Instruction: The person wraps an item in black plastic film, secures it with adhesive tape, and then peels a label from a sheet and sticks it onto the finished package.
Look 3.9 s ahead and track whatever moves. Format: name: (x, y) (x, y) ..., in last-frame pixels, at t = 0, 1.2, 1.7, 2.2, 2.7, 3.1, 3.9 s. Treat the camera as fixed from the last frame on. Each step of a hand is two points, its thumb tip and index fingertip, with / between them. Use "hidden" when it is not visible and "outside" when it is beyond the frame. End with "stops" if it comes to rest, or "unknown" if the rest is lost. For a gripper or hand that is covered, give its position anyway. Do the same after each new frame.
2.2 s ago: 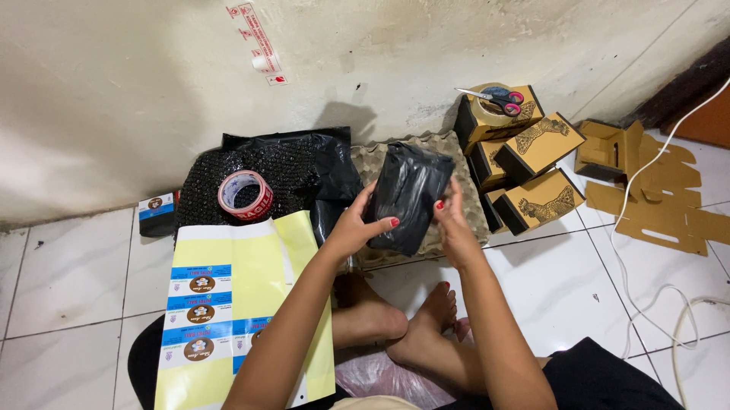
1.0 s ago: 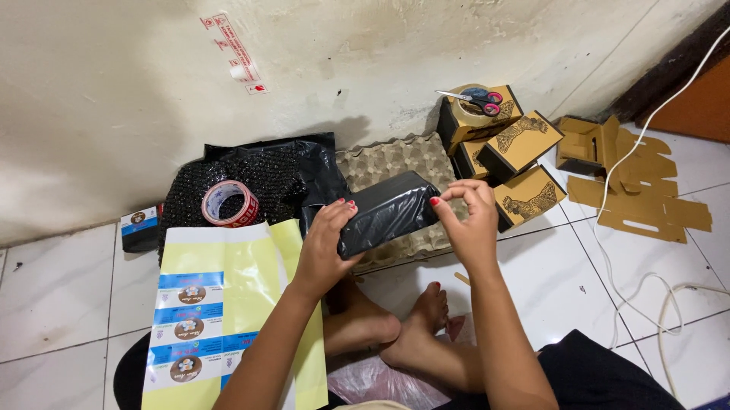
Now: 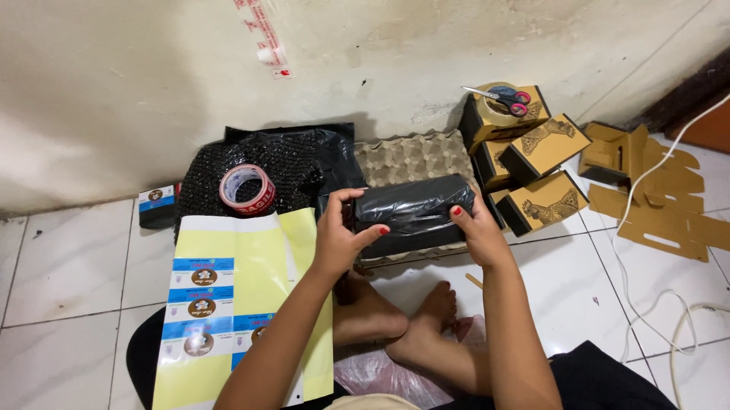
left hand: (386, 227)/(357, 194) (379, 233)/(360, 215) (376, 234)/(359, 216) (368, 232)/(357, 216) (373, 234)/(366, 216) (377, 239)/(370, 210) (380, 257)/(386, 229)
right hand: (452, 204)/(458, 178) (440, 207)/(446, 206) (446, 215)/(445, 213) (466, 213)/(454, 214) (443, 217)/(437, 197) (446, 215)/(438, 199) (417, 216)/(429, 195)

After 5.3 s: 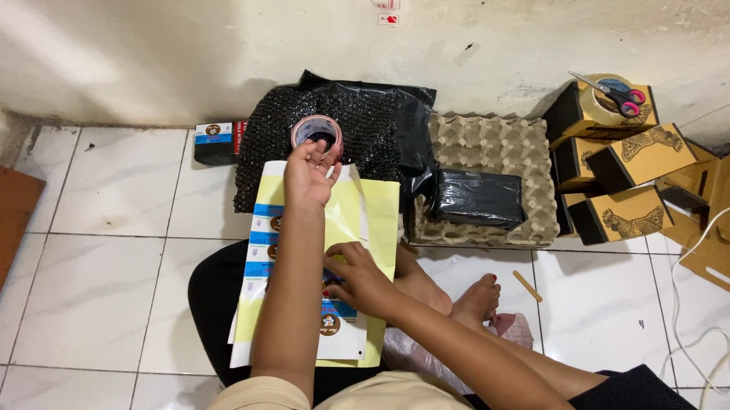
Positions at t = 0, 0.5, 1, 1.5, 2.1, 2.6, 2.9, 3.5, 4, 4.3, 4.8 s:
blue and white sticker label: (331, 280) (320, 287) (320, 286) (320, 287) (325, 293) (443, 187) (466, 184) (479, 166) (458, 183) stops
left hand: (316, 146)/(311, 142) (229, 141)/(227, 138) (264, 140)/(260, 135) (271, 145)/(263, 142) (273, 146)/(265, 143) (354, 155)/(339, 141) (438, 194)/(430, 179) (448, 174)/(446, 170) (430, 184)/(425, 187) stops
right hand: (325, 289)/(316, 265) (319, 291)/(306, 265) (320, 288)/(311, 266) (321, 288)/(315, 268) (340, 280)/(327, 277) (472, 213)/(467, 202) (491, 210)/(485, 198) (489, 179)/(496, 176) (476, 191)/(478, 192) stops

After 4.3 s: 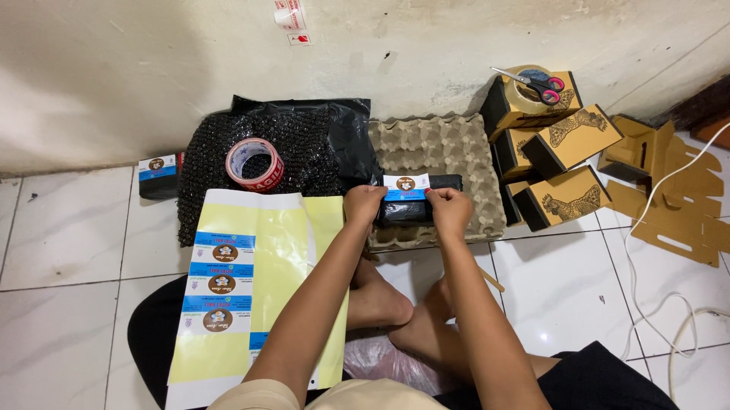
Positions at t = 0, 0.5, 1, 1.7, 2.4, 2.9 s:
left hand: (385, 189)/(381, 192) (386, 190)/(382, 194) (386, 192)/(375, 196) (405, 214)/(394, 180) (324, 100)/(318, 98) (323, 18)/(300, 27)
right hand: (428, 194)/(429, 195) (428, 196)/(429, 196) (427, 199)/(435, 203) (420, 206)/(431, 180) (433, 205)/(454, 182) (429, 213)/(448, 188)

